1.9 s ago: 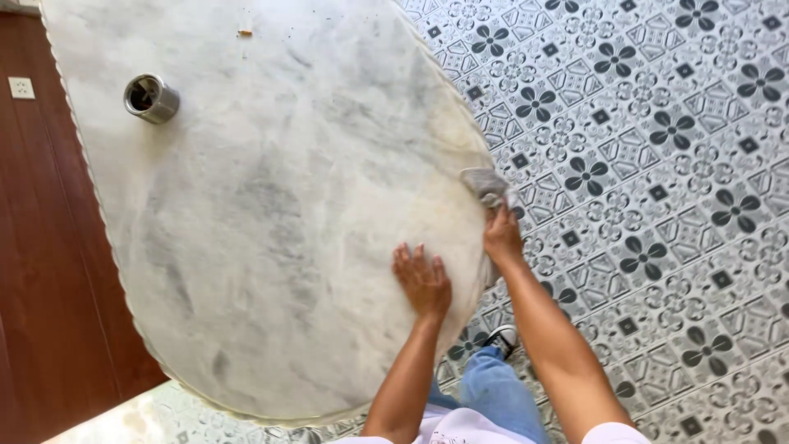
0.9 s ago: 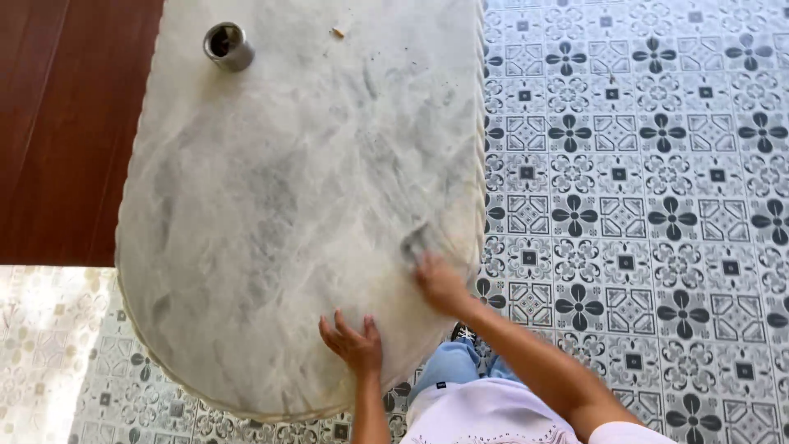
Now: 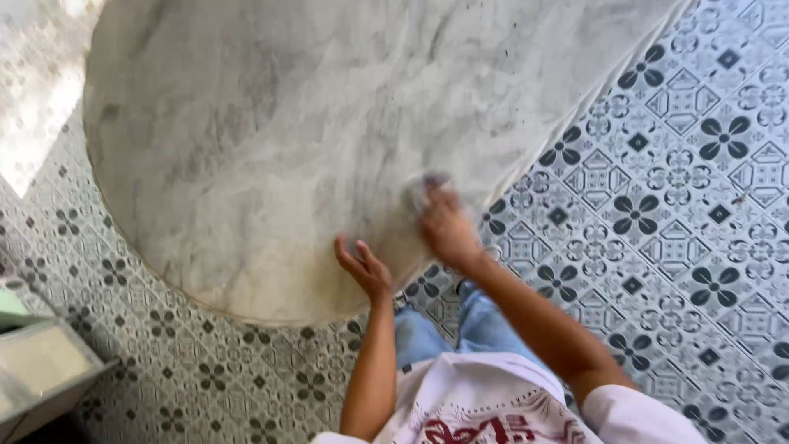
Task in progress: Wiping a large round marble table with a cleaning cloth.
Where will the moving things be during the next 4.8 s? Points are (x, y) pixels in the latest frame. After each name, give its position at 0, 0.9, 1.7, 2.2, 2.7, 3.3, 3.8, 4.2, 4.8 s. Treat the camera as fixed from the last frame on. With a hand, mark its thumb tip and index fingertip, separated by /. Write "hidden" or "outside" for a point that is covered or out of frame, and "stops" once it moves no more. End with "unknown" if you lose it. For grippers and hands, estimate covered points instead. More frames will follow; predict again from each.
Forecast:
grey cleaning cloth: (427, 191) (509, 194) (572, 99) (311, 233) (449, 18) (451, 135) outside (493, 85) outside
left hand: (362, 244)/(342, 237) (439, 186)/(427, 166) (432, 185)/(427, 162) (284, 262)/(269, 258) (345, 199)/(325, 193) (389, 143)/(366, 133) (464, 105)/(448, 89) (373, 110)/(352, 101) (391, 73)/(370, 69)
right hand: (421, 220)/(419, 210) (483, 211)/(483, 202) (573, 125)/(562, 129) (337, 275)/(315, 255) (467, 65)/(469, 31) (452, 190)/(436, 166) (676, 6)/outside (494, 113)/(486, 89) outside

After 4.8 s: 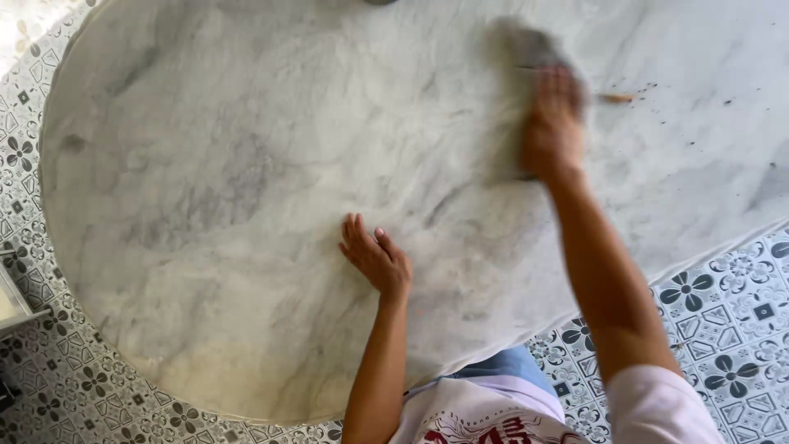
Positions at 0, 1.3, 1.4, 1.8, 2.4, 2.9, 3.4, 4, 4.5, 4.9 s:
grey cleaning cloth: (538, 54) (664, 271) (598, 263) (773, 211) (742, 221) outside (555, 262) outside outside outside
left hand: (379, 231)/(359, 216) (382, 228)/(359, 215) (394, 226)/(366, 213) (643, 230)/(640, 199) (650, 211)/(644, 186) (659, 209)/(651, 186) (499, 232)/(467, 212) (617, 187)/(587, 164) outside/(769, 107) outside
right hand: (549, 119)/(545, 68) (653, 300)/(638, 277) (558, 294)/(581, 274) (734, 228)/(780, 219) (729, 218)/(729, 218) outside (533, 305)/(515, 283) outside (769, 206)/(785, 174) outside

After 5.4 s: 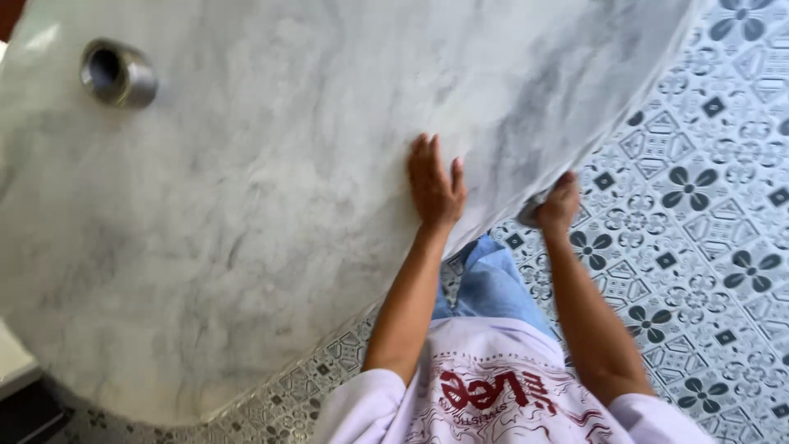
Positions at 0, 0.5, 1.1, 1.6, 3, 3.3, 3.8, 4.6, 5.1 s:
grey cleaning cloth: (533, 212) (335, 274) (476, 150) (229, 203) (189, 51) outside (291, 75) (308, 171) (589, 3)
left hand: (459, 159)/(437, 137) (269, 270)/(255, 263) (236, 269)/(213, 266) (243, 257)/(220, 259) (259, 181)/(241, 177) (258, 177)/(238, 176) (258, 185)/(240, 181) (262, 190)/(254, 180) (337, 174)/(322, 164)
right hand: (566, 170)/(547, 172) (327, 309)/(325, 305) (469, 186)/(468, 181) (244, 220)/(226, 209) (194, 82)/(175, 65) outside (302, 112)/(282, 91) (322, 196)/(307, 186) (591, 31)/(596, 10)

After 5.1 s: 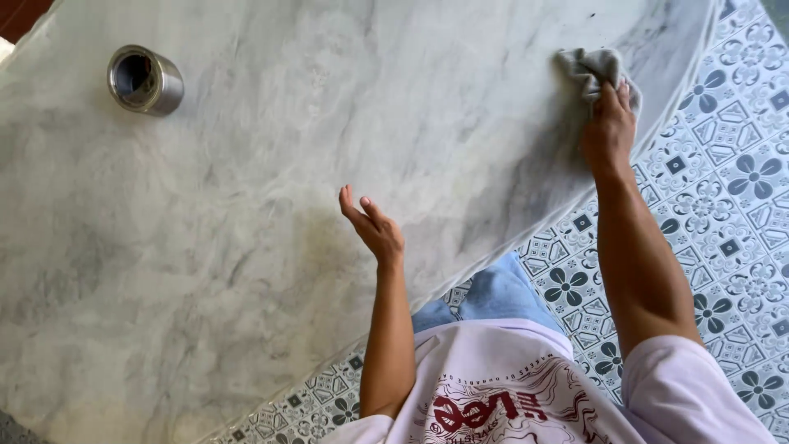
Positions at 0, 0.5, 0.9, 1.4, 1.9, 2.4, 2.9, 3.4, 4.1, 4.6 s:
grey cleaning cloth: (598, 74) (546, 122) (688, 131) (681, 87) (690, 99) (453, 105) outside outside (546, 30) (530, 27)
left hand: (363, 201)/(346, 190) (444, 157)/(428, 143) (500, 142)/(480, 121) (581, 118)/(570, 93) (562, 122)/(556, 99) (447, 138)/(424, 125) (590, 67)/(563, 50) (585, 60)/(567, 42) outside outside
right hand: (599, 97)/(602, 80) (542, 163)/(538, 144) (677, 144)/(693, 130) (682, 80)/(669, 94) (689, 105)/(685, 111) (462, 136)/(449, 112) outside outside (545, 79)/(527, 52) (540, 69)/(521, 47)

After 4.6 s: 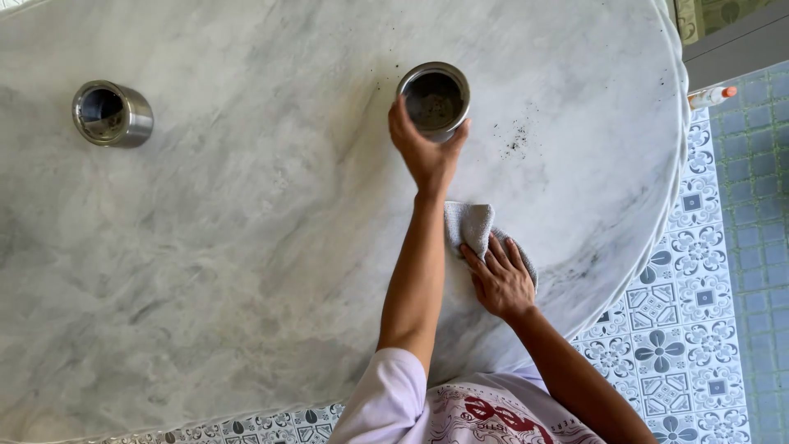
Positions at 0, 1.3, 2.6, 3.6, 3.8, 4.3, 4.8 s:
grey cleaning cloth: (476, 231) (531, 304) (189, 141) (317, 278) (320, 280) stops
steel ashtray with half lid: (112, 115) (112, 115) (118, 98) (275, 239) (286, 255) (290, 255) (279, 260)
open steel ashtray: (433, 101) (525, 256) (118, 242) (209, 270) (221, 273) stops
left hand: (470, 124)/(405, 95) (568, 310)/(473, 234) (140, 252)/(82, 262) (240, 281)/(172, 280) (251, 287)/(184, 281) (253, 287)/(192, 276) (256, 286)/(192, 276)
right hand: (470, 268)/(461, 245) (568, 234)/(502, 240) (148, 126)/(135, 96) (305, 263)/(288, 247) (313, 277)/(299, 260) (315, 277)/(302, 261) (332, 282)/(310, 258)

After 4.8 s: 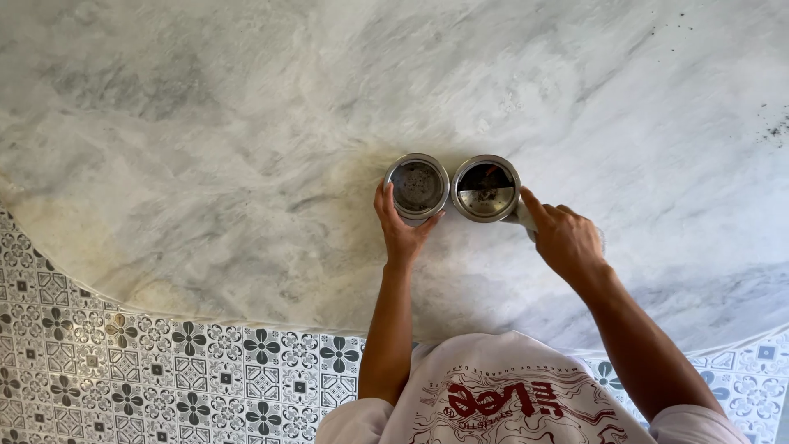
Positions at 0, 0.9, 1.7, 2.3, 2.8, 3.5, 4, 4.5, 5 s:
grey cleaning cloth: (530, 222) (550, 254) (575, 216) outside outside outside outside outside outside
left hand: (443, 211)/(391, 182) (446, 211)/(392, 180) (612, 263)/(588, 215) (764, 266)/(750, 238) (749, 265)/(776, 244) outside outside outside outside
right hand: (539, 225)/(522, 195) (536, 249)/(524, 207) (557, 239)/(559, 211) outside outside outside outside outside outside

